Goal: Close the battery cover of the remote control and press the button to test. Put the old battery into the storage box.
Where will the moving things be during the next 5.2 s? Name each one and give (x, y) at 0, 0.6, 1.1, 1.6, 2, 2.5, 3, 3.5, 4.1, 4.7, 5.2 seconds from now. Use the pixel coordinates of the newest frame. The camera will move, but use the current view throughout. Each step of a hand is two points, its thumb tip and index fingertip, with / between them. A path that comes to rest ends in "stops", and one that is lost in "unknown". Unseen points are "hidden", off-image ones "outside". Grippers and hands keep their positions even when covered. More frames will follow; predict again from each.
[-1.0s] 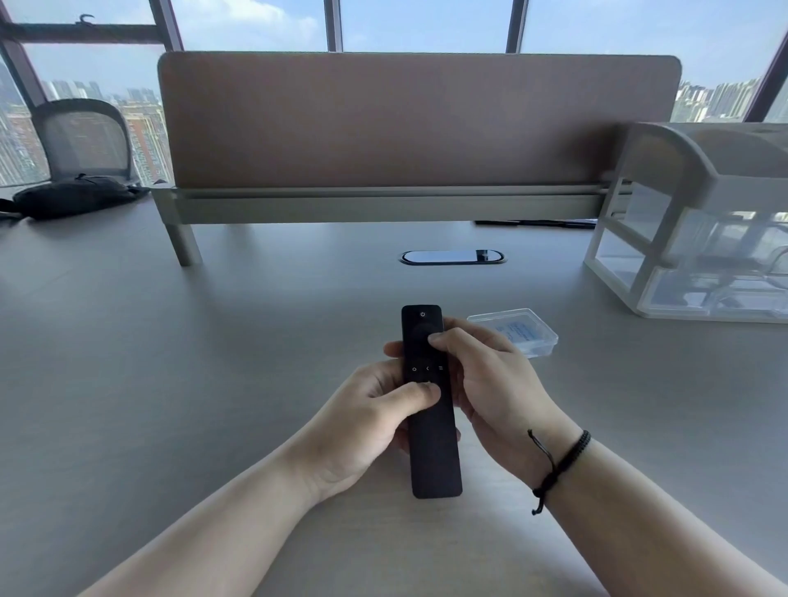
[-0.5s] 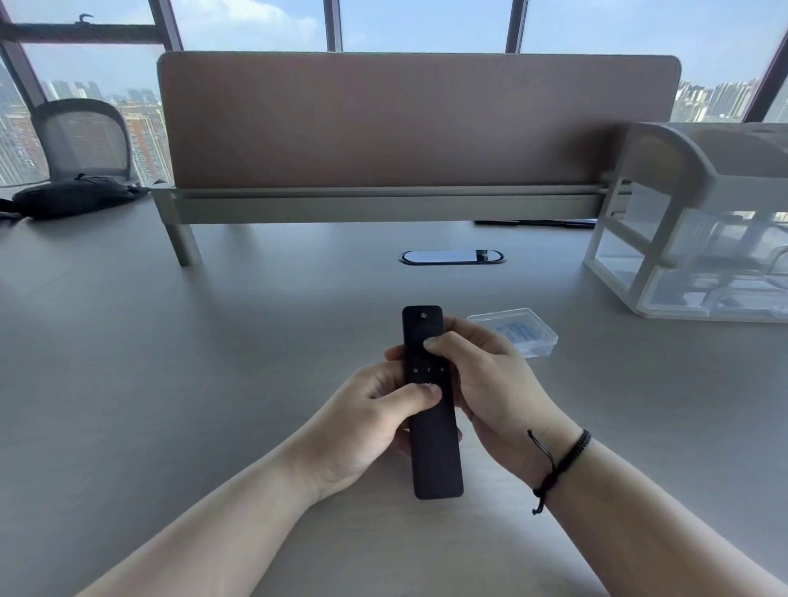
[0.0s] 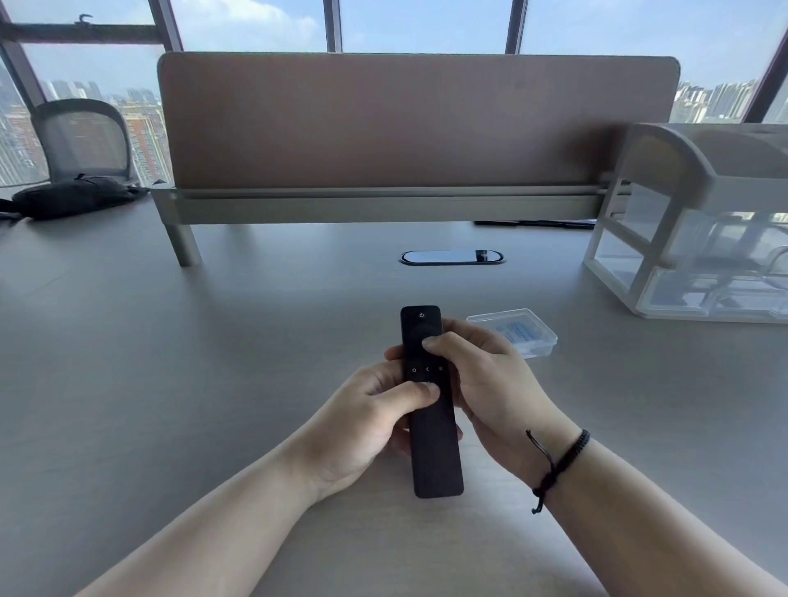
black remote control: (431, 401) (391, 386) (395, 395) stops
pair of black batteries: hidden (459, 386) (456, 375) (457, 375) (432, 363) (387, 343) (342, 414) (356, 352) (369, 365) hidden hidden
small clear plastic box: (515, 334) (515, 334) (515, 334) (515, 334) (515, 334) (515, 334) (451, 355) (446, 351) (439, 355) (457, 377) (461, 373)
left hand: (433, 387)/(452, 391) (404, 362)/(391, 327) (355, 357)/(349, 319) (387, 353)/(393, 356) (408, 343)/(423, 334) (372, 336)/(383, 327) (348, 342)/(359, 330) (419, 349)/(399, 320) (426, 379)/(426, 358) (454, 418)/(438, 358) (473, 416)/(437, 358)
right hand: (428, 343)/(404, 343) (456, 334)/(464, 344) (450, 376)/(468, 371) (451, 383)/(480, 399) (403, 351)/(400, 364) (408, 346)/(416, 317) (438, 382)/(446, 332) (431, 379)/(435, 336) (429, 354)/(424, 338) (464, 324)/(469, 342) (479, 324)/(468, 315)

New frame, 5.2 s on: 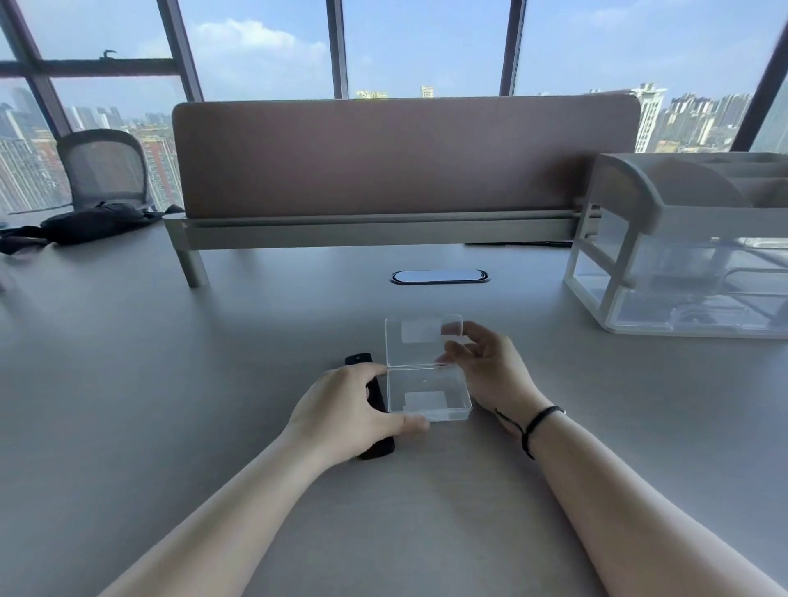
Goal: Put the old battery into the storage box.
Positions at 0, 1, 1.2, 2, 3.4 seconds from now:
pair of black batteries: hidden (412, 400) (412, 400) (419, 391) (445, 353)
small clear plastic box: (427, 385) (427, 386) (428, 385) (423, 384) (451, 353)
left hand: (434, 423)/(410, 372) (385, 367)/(396, 339) (410, 411)/(387, 314) (410, 403)/(406, 389) (401, 419)/(385, 365)
right hand: (450, 340)/(440, 332) (452, 345)/(441, 333) (446, 350)/(437, 338) (429, 409)/(428, 386) (465, 370)/(459, 332)

